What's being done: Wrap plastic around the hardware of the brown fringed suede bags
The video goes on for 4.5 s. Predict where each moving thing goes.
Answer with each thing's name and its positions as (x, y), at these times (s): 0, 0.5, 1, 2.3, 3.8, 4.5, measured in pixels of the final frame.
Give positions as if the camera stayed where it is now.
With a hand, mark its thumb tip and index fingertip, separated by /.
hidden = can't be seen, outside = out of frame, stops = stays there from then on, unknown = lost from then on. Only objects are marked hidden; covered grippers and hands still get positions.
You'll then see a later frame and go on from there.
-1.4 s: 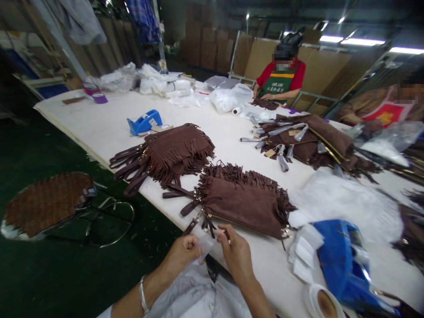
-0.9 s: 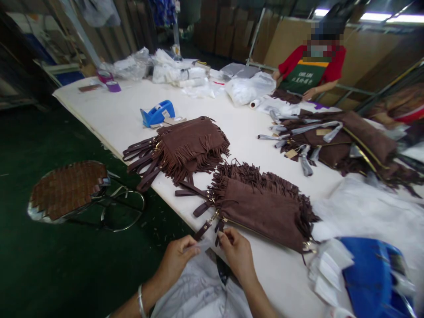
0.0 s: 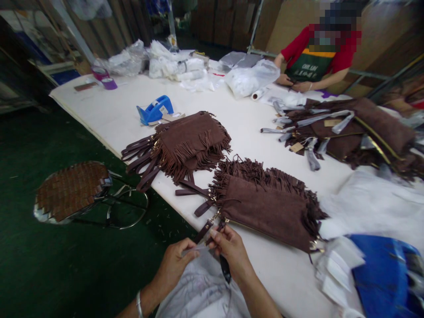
short clear plastic sleeve: (201, 249) (209, 250) (212, 249) (220, 241) stops
left hand: (198, 251)/(198, 256) (209, 249)/(205, 252) (212, 240)/(213, 244) (222, 231)/(224, 225) (229, 226)/(229, 228) (227, 224)/(226, 228)
right hand: (213, 230)/(213, 232) (215, 230)/(218, 239) (222, 240)/(220, 243) (232, 227)/(226, 234) (233, 229)/(230, 232) (229, 235)/(224, 227)

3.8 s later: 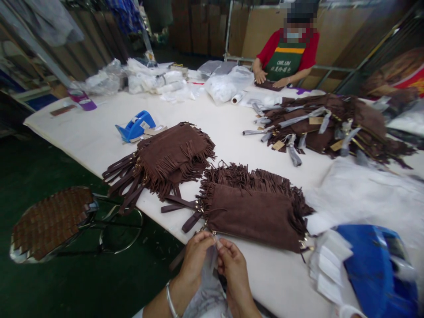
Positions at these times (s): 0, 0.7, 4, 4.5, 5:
short clear plastic sleeve: (211, 256) (210, 255) (206, 252) (206, 246) (207, 245)
right hand: (219, 242)/(218, 243) (216, 248)/(211, 240) (303, 290)/(296, 272) (218, 241)/(206, 236) (219, 237)/(209, 235)

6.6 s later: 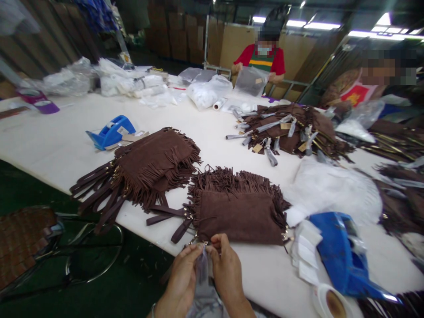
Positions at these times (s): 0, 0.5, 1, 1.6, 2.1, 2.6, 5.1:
left hand: (204, 248)/(204, 245) (205, 248)/(204, 246) (206, 252)/(204, 249) (208, 252)/(206, 251) (212, 252)/(210, 253) (212, 251)/(212, 254) (211, 237)/(202, 235)
right hand: (214, 248)/(213, 244) (210, 249)/(206, 251) (207, 259)/(205, 255) (212, 260)/(208, 255) (215, 263)/(208, 256) (213, 259)/(215, 253) (308, 245)/(306, 236)

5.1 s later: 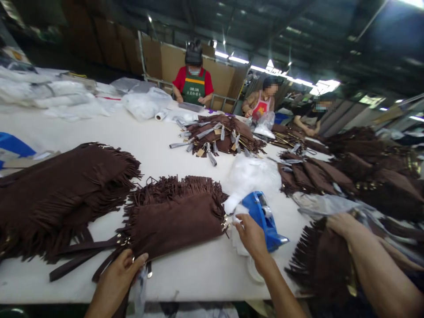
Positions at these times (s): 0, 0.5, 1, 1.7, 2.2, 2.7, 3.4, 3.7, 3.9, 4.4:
short clear plastic sleeve: (140, 287) (140, 280) (141, 273) (142, 279) stops
long clear plastic sleeve: (238, 228) (239, 216) (241, 224) (140, 317) outside outside outside outside outside outside
right hand: (236, 223)/(235, 217) (237, 205)/(237, 209) (242, 219)/(240, 225) (171, 275)/(175, 285) (151, 282)/(157, 293) outside outside outside outside outside

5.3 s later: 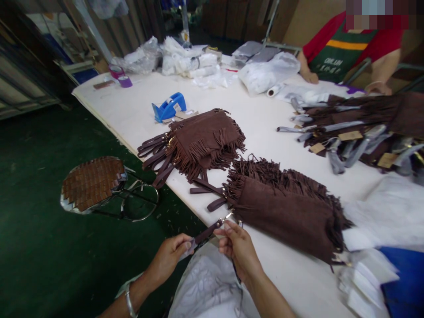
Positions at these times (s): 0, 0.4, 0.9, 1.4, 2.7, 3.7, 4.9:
long clear plastic sleeve: (187, 248) (191, 242) (214, 235) (218, 233) (220, 225) (223, 225) (218, 231)
left hand: (191, 241)/(194, 247) (194, 234)/(199, 237) (216, 224)/(221, 233) (223, 217)/(226, 226) (225, 212)/(228, 218) (227, 216)/(231, 214) (226, 213)/(226, 212)
right hand: (223, 225)/(225, 222) (224, 214)/(225, 222) (228, 219)/(229, 229) (232, 220)/(226, 224) (240, 227)/(236, 216) (241, 214)/(234, 214) (244, 211)/(241, 213)

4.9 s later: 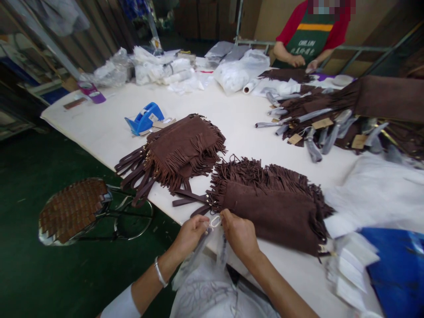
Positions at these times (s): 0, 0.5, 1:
long clear plastic sleeve: (201, 245) (204, 247) (209, 250)
left hand: (208, 223)/(209, 221) (213, 224)/(212, 225) (215, 227)/(214, 230)
right hand: (226, 218)/(224, 220) (227, 227)/(227, 226) (222, 233)/(219, 239)

